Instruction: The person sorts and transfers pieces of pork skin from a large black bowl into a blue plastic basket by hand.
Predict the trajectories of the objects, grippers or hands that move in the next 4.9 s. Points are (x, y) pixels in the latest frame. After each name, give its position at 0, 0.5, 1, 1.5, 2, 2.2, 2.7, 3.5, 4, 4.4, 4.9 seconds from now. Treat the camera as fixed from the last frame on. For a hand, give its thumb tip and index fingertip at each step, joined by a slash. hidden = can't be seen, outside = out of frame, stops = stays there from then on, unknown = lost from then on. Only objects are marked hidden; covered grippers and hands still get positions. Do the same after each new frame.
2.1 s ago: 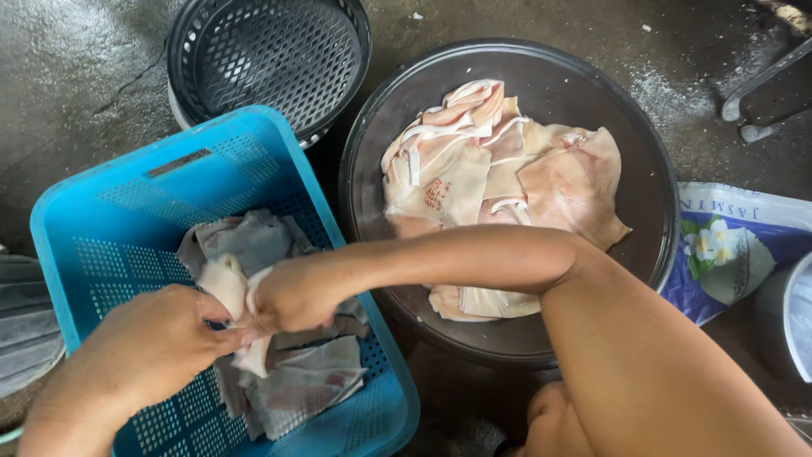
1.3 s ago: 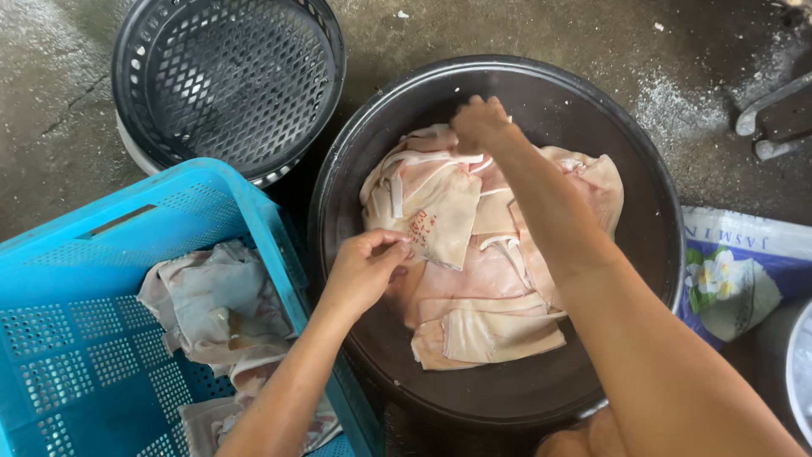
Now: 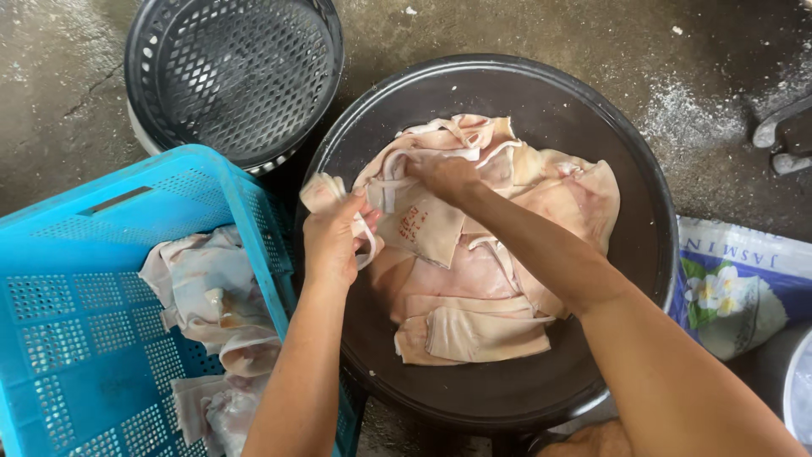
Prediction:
bunch of pork skin strips: (336, 209) (339, 180) (203, 209) (16, 339) (93, 393) (214, 372) hidden hidden hidden (267, 353) (267, 353)
bunch of thin pork skin strips: (400, 171) (378, 184) (340, 206) (255, 256) (255, 256) (255, 256) (394, 152) (421, 143) (356, 158) (173, 215) outside
left hand: (360, 193)/(362, 200) (358, 181)/(376, 164) (186, 183)/(259, 163) outside/(75, 310) (57, 369)/(121, 372) (131, 346)/(137, 379) (340, 228)/(349, 226) (397, 208)/(378, 182) (400, 205)/(399, 187) (251, 206)/(267, 177) outside
right hand: (427, 177)/(415, 157) (359, 197)/(342, 154) (242, 232)/(244, 198) (73, 357)/(54, 315) (84, 424)/(86, 378) (170, 394)/(194, 348) (425, 152)/(418, 133) (432, 144)/(429, 129) (362, 143)/(339, 128) (270, 111)/(260, 132) (1, 222)/(26, 233)

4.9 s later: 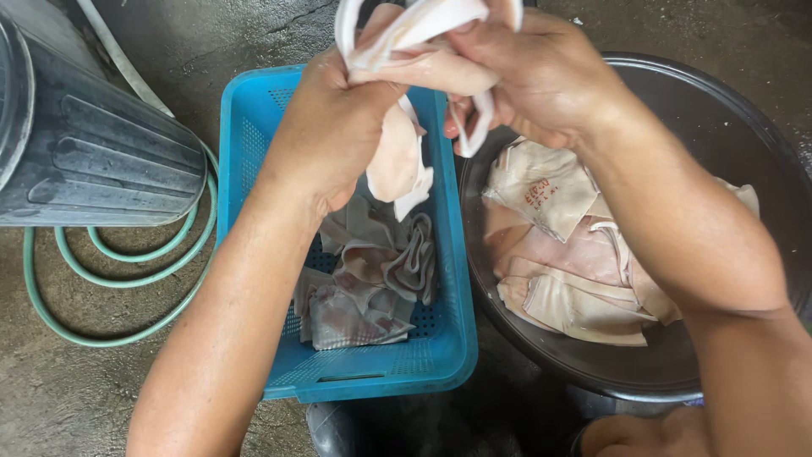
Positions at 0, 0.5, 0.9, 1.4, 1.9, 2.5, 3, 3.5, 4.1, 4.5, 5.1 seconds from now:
bunch of thin pork skin strips: (419, 63) (382, 141) hidden hidden hidden hidden hidden (442, 186) stops
long pork skin strip: hidden hidden hidden (524, 161) (593, 140) (559, 150) (535, 118) (375, 112) (364, 155) (358, 179) (358, 179)
rectangular pork skin piece: (581, 311) (581, 311) (581, 311) (581, 311) (581, 311) (581, 311) (581, 311) (581, 311) (569, 321) (585, 316) (580, 219)
left hand: (415, 69)/(431, 35) (360, 160)/(351, 119) (448, 134)/(451, 109) (517, 140)/(526, 127) (528, 138)/(533, 129) (610, 202)/(600, 140) (594, 123)/(632, 109) (400, 114)/(413, 107) (454, 178)/(461, 153) (535, 205)/(541, 187) (592, 243)/(587, 236)
right hand: (471, 22)/(435, 49) (376, 130)/(387, 143) (535, 128)/(527, 117) (557, 142)/(570, 136) (699, 107)/(693, 98) (674, 93)/(649, 79) (642, 76)/(599, 57) (415, 133)/(405, 56) (540, 341)/(546, 292) (559, 313)/(552, 291) (606, 215)/(597, 200)

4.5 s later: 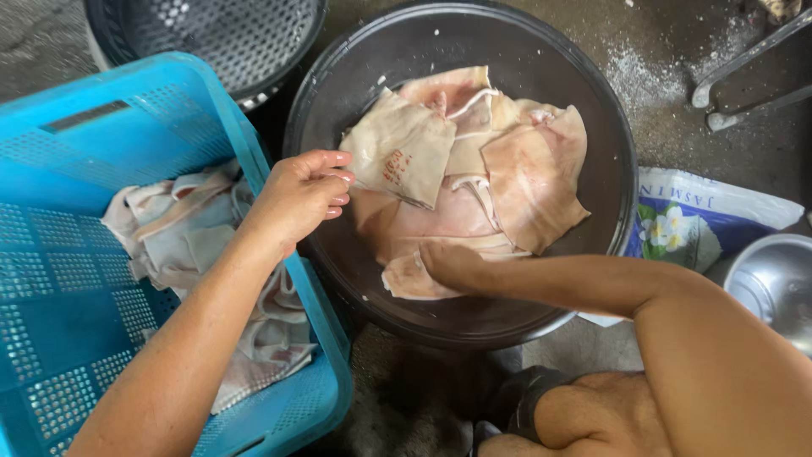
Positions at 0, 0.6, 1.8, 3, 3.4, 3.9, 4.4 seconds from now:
rectangular pork skin piece: (467, 260) (402, 180) (385, 162) (381, 106) (341, 69) (286, 45) (26, 283)
long rectangular pork skin piece: (409, 279) (409, 279) (468, 230) (458, 104) (421, 94) (424, 105) (122, 289)
left hand: (342, 184)/(349, 160) (415, 205)/(416, 195) (376, 154)/(392, 187) (446, 150)/(439, 99) (388, 81)/(390, 53) (325, 49)/(337, 31) (13, 216)/outside
right hand: (442, 268)/(431, 247) (420, 171)/(416, 154) (461, 215)/(437, 209) (427, 36)/(458, 43) (433, 150)/(389, 123) (421, 133)/(391, 104) (152, 339)/(140, 304)

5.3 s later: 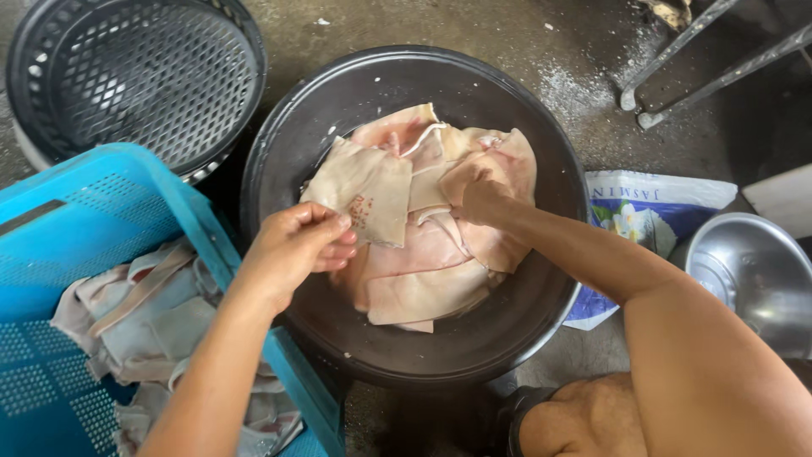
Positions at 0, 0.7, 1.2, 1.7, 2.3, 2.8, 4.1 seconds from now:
large pinkish pork skin sheet: (488, 197) (483, 195) (483, 197) (472, 167) (81, 250) (205, 349) (205, 349)
pork skin sheet with red patch: hidden hidden hidden hidden (478, 185) (478, 185) (490, 166)
left hand: (342, 217)/(343, 225) (400, 209)/(395, 204) (390, 223)/(385, 218) (364, 186)/(366, 166) outside (28, 286)/(34, 262) (391, 224)/(377, 202)
right hand: (453, 215)/(473, 182) (507, 157)/(494, 149) (466, 206)/(458, 198) (469, 134)/(462, 128) (125, 215)/(124, 176) (172, 257)/(133, 214) (497, 153)/(475, 137)

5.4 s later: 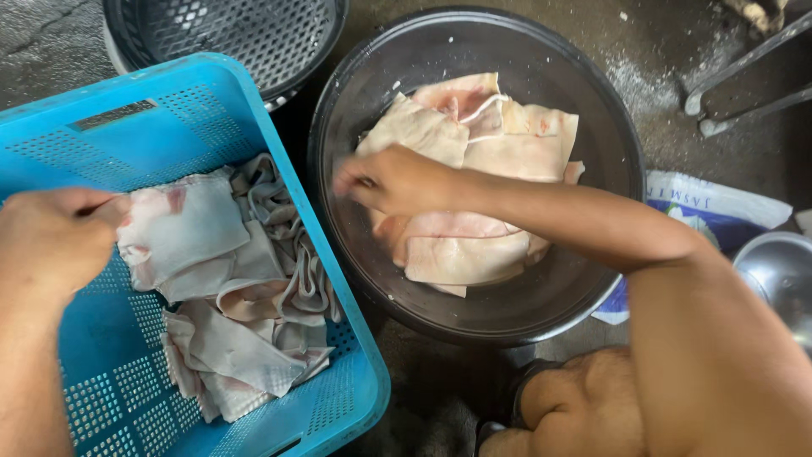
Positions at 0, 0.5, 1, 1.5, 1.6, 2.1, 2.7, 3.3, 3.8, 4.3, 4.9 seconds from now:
rectangular pork skin piece: (464, 258) (477, 268) (478, 172) (439, 164) (443, 170) (434, 176) (435, 174) (335, 54) (94, 266) (224, 343) (224, 343)
long rectangular pork skin piece: (514, 159) (514, 159) (514, 159) (520, 158) (520, 159) (518, 159) (511, 95) (424, 111) (174, 276) (233, 342) (233, 342)
left hand: (119, 208)/(112, 203) (405, 186)/(406, 188) (490, 214)/(481, 202) (447, 160)/(449, 154) (445, 159)/(443, 148) (437, 162)/(436, 155) (436, 134)/(437, 133) (367, 44)/(371, 29) (52, 280)/(53, 234) (161, 260)/(156, 258) (401, 121)/(399, 111)
right hand: (359, 193)/(344, 190) (458, 276)/(443, 252) (486, 157)/(470, 153) (512, 184)/(509, 142) (511, 185)/(508, 144) (508, 177)/(501, 140) (530, 96)/(522, 94) (440, 147)/(410, 116) (279, 277)/(236, 227) (336, 244)/(319, 230) (455, 275)/(438, 243)

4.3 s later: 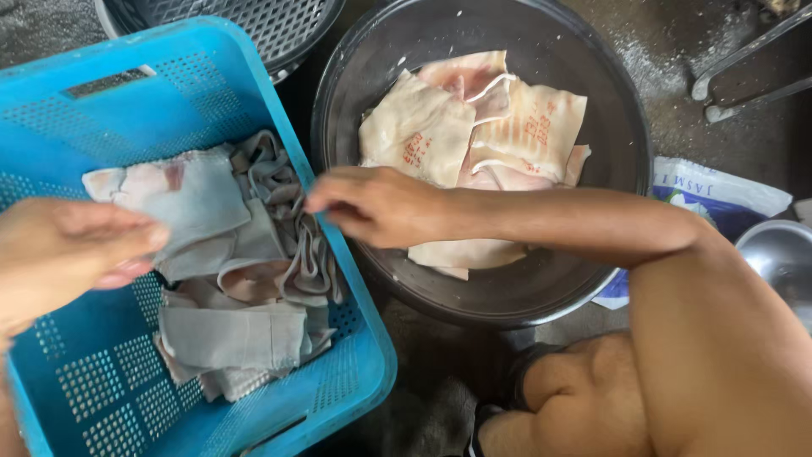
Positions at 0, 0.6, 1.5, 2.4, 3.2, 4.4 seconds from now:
pork skin piece with slit: (463, 254) (450, 253) (463, 132) (382, 118) (375, 121) (355, 107)
red-stamped pork skin piece: (416, 133) (416, 133) (416, 133) (416, 133) (416, 133) (539, 96)
left hand: (155, 240)/(151, 238) (414, 96)/(411, 86) (486, 149)/(484, 143) (402, 75)/(403, 62) (388, 77)/(390, 69) (363, 63)/(364, 53)
right hand: (341, 228)/(324, 212) (461, 261)/(444, 228) (513, 77)/(500, 88) (479, 93)/(479, 87) (491, 98)/(489, 86) (559, 96)/(575, 97)

